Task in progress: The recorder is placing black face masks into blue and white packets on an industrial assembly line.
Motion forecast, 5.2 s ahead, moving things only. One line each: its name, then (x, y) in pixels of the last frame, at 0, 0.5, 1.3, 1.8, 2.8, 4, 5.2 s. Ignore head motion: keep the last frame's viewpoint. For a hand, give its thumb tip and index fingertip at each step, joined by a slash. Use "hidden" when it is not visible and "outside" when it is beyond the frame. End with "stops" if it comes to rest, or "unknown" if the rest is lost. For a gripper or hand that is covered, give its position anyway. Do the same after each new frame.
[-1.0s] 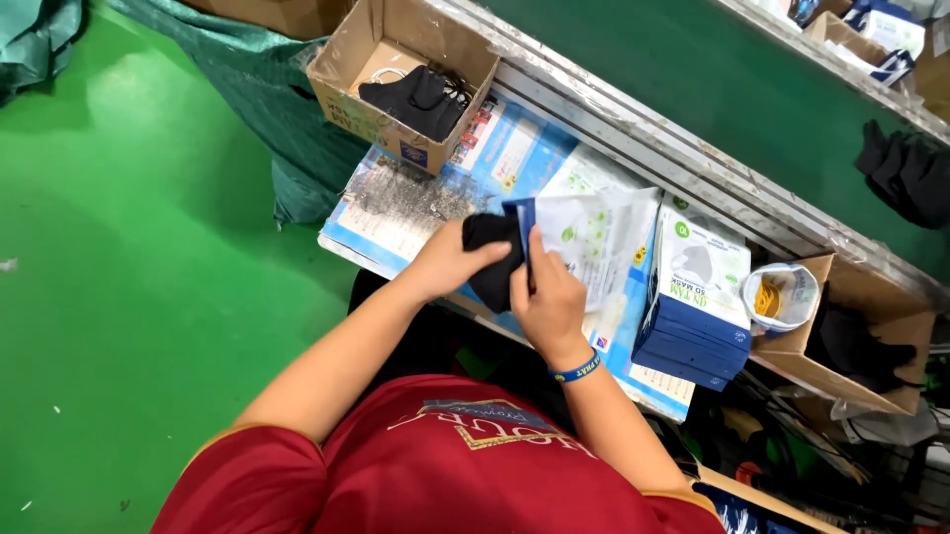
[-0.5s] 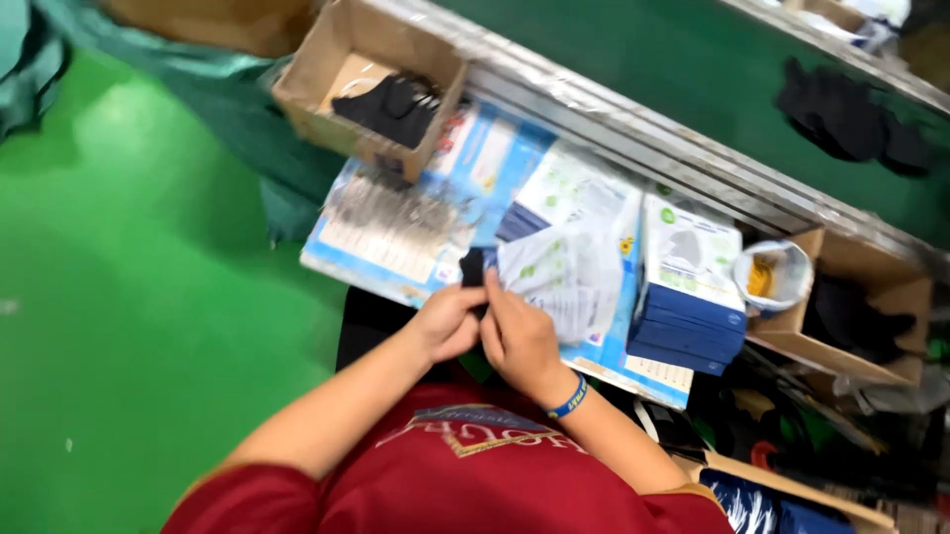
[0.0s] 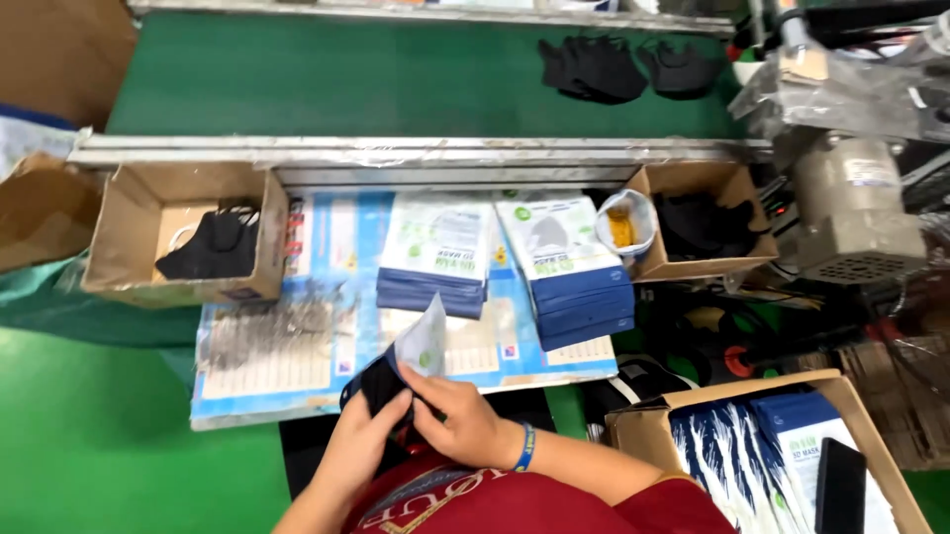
blue and white mask packet: (413, 356) (450, 451) (454, 389) (408, 263) hidden hidden hidden
bunch of black face masks: (592, 70) (592, 70) (592, 70) (592, 70) (432, 93) (384, 356) (444, 378)
left hand: (402, 393)/(412, 373) (447, 461)/(455, 454) (437, 385)/(429, 377) (335, 255)/(340, 258) (433, 105)/(392, 94) (373, 378)/(353, 335) (437, 365)/(431, 341)
right hand: (417, 404)/(400, 360) (450, 466)/(422, 411) (469, 370)/(471, 371) (530, 239)/(529, 221) (439, 127)/(447, 114) (389, 382)/(379, 357) (435, 296)/(441, 293)

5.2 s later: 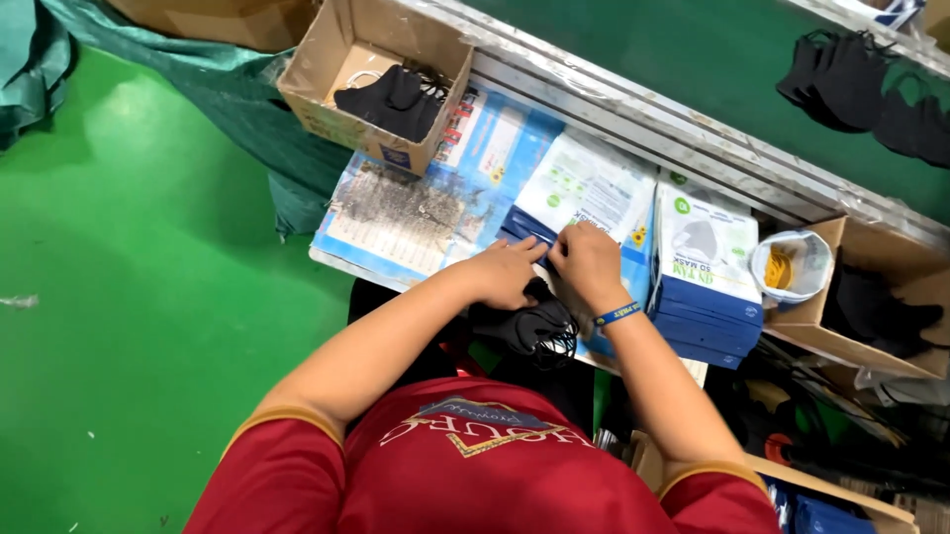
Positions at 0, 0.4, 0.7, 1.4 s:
right hand: (556, 242)/(563, 242) (550, 245)/(556, 239) (558, 224)/(567, 226) (572, 215)/(560, 205)

